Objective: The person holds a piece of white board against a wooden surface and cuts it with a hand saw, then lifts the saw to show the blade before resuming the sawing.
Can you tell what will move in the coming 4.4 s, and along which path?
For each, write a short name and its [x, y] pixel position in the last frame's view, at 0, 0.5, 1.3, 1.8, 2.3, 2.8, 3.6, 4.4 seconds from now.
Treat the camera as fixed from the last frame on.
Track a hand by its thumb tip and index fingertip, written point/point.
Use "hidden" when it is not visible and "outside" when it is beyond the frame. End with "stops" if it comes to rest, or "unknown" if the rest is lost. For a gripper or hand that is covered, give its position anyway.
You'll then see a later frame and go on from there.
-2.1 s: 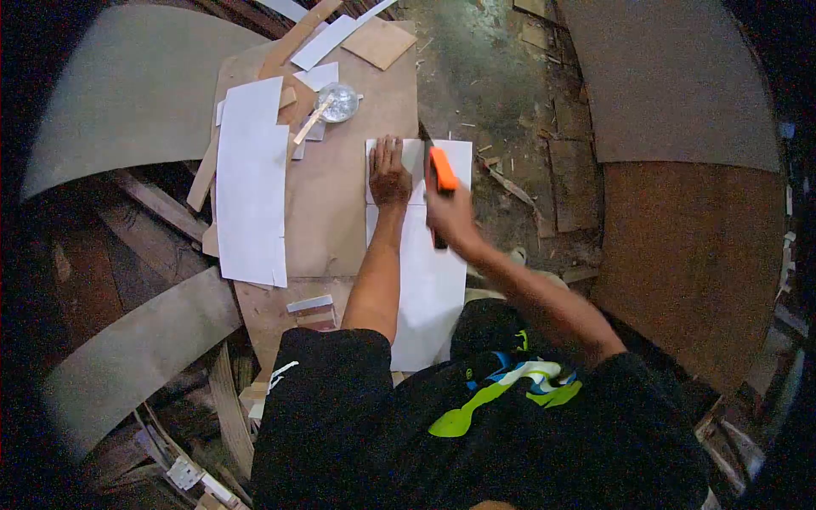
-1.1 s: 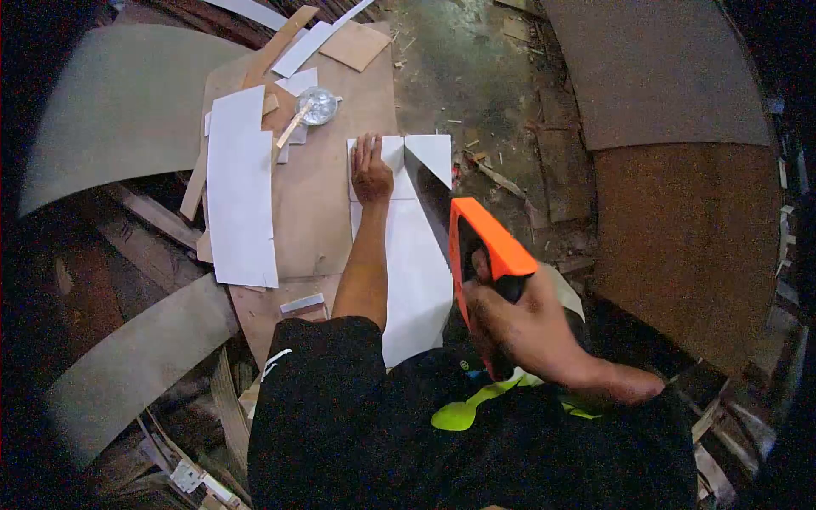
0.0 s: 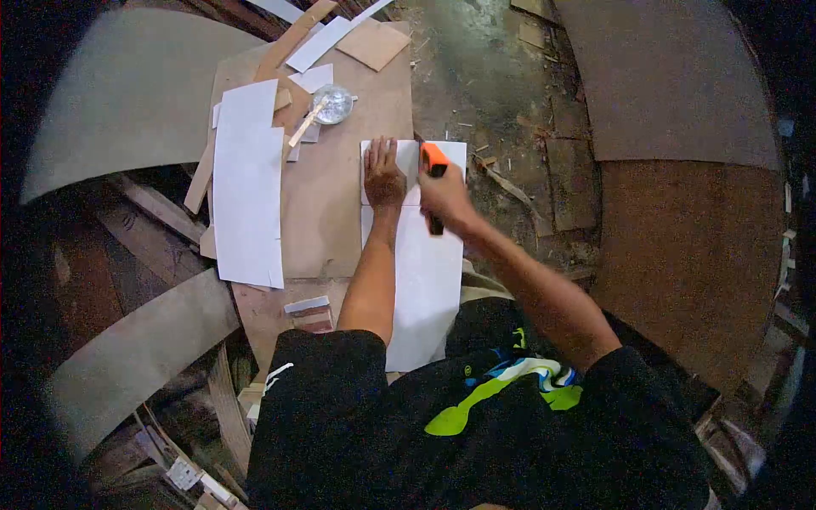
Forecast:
hand saw with orange and black handle: [431, 154] [426, 138] [433, 173] [438, 195] [476, 269] [418, 151] [428, 160] [436, 186]
right hand: [417, 173]/[422, 176] [418, 144]/[422, 149] [419, 210]/[426, 215] [425, 243]/[434, 242] [466, 357]/[474, 327] [400, 167]/[407, 169] [419, 183]/[423, 189] [426, 230]/[433, 232]

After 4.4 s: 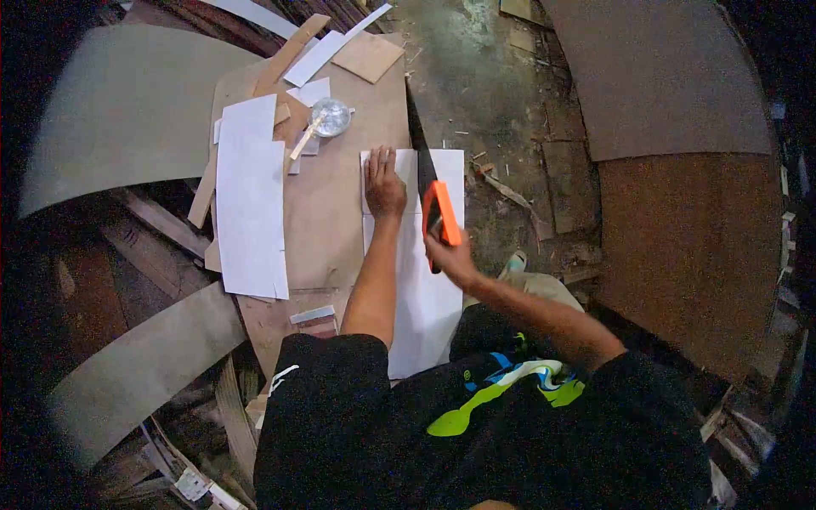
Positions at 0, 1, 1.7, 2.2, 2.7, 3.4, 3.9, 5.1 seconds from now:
hand saw with orange and black handle: [435, 193] [436, 161] [492, 268] [429, 183] [440, 217] [429, 166] [438, 199] [443, 171]
right hand: [427, 236]/[433, 238] [426, 183]/[434, 189] [497, 343]/[517, 343] [416, 219]/[426, 222] [434, 270]/[444, 273] [426, 178]/[432, 185] [432, 244]/[442, 249] [441, 188]/[449, 195]

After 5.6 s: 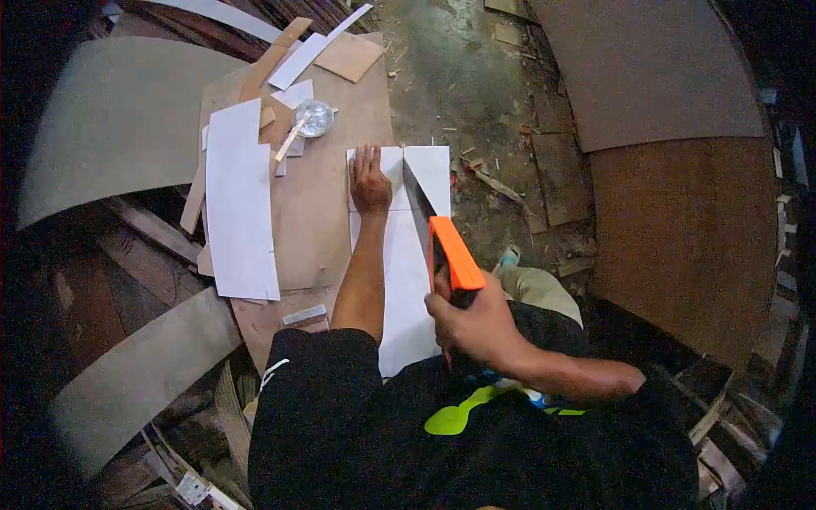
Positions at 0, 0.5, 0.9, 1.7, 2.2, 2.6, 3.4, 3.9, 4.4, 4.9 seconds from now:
hand saw with orange and black handle: [439, 229] [430, 216] [421, 188] [421, 166] [442, 183] [421, 168] [420, 171] [427, 187] [443, 200] [421, 174]
right hand: [428, 301]/[444, 300] [415, 273]/[429, 273] [414, 223]/[425, 224] [415, 195]/[420, 189] [445, 227]/[451, 224] [419, 202]/[423, 201] [415, 203]/[421, 201] [430, 224]/[434, 222] [445, 243]/[451, 236] [414, 204]/[422, 203]

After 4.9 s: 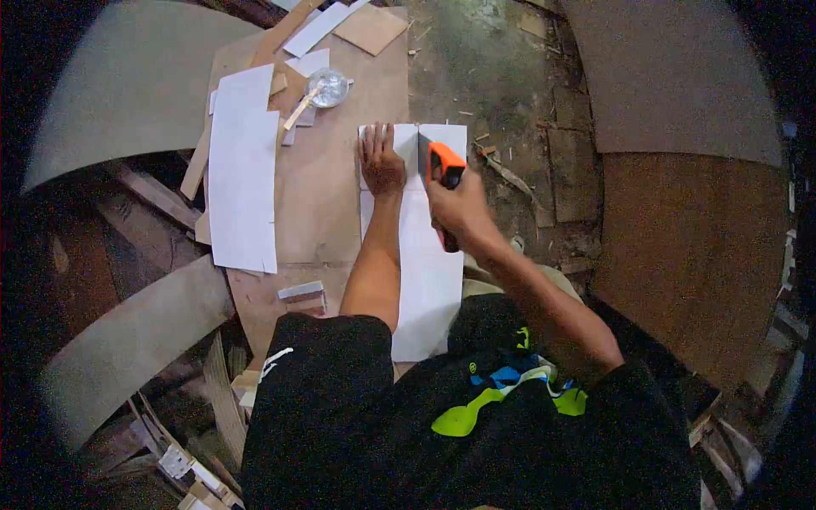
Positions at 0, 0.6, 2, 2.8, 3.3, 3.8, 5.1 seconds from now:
hand saw with orange and black handle: [436, 156] [424, 160] [456, 218] [446, 198] [433, 173] [431, 165] [428, 151]
right hand: [426, 186]/[434, 186] [416, 194]/[423, 194] [456, 280]/[461, 273] [436, 251]/[445, 248] [418, 212]/[427, 218] [421, 203]/[430, 203] [420, 167]/[425, 173]

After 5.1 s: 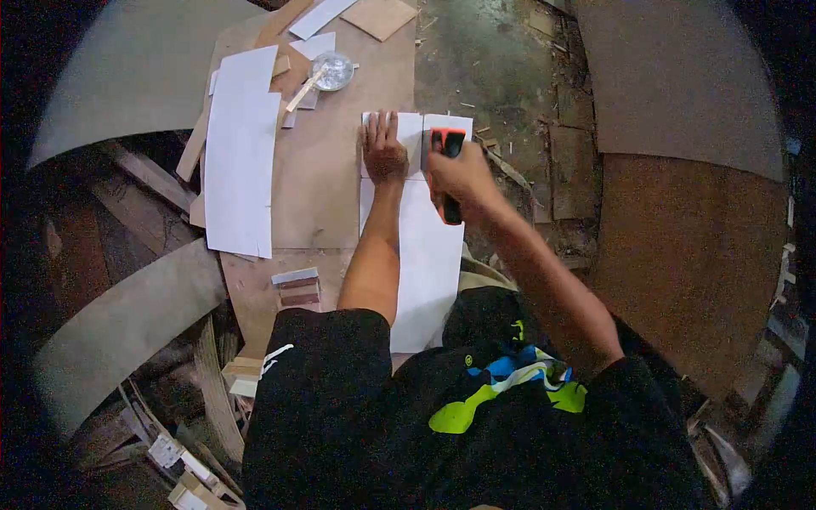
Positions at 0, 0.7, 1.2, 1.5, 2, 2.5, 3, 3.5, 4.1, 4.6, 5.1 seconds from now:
hand saw with orange and black handle: [436, 142] [433, 212] [438, 167] [437, 154] [442, 166] [454, 181] [434, 156] [477, 217] [443, 151] [570, 257] [690, 260]
right hand: [426, 157]/[431, 165] [401, 265]/[413, 256] [427, 203]/[433, 201] [421, 171]/[429, 182] [442, 194]/[446, 196] [452, 217]/[460, 216] [416, 180]/[424, 185] [488, 247]/[499, 249] [437, 150]/[445, 155] [611, 300]/[624, 283] [715, 330]/[722, 315]

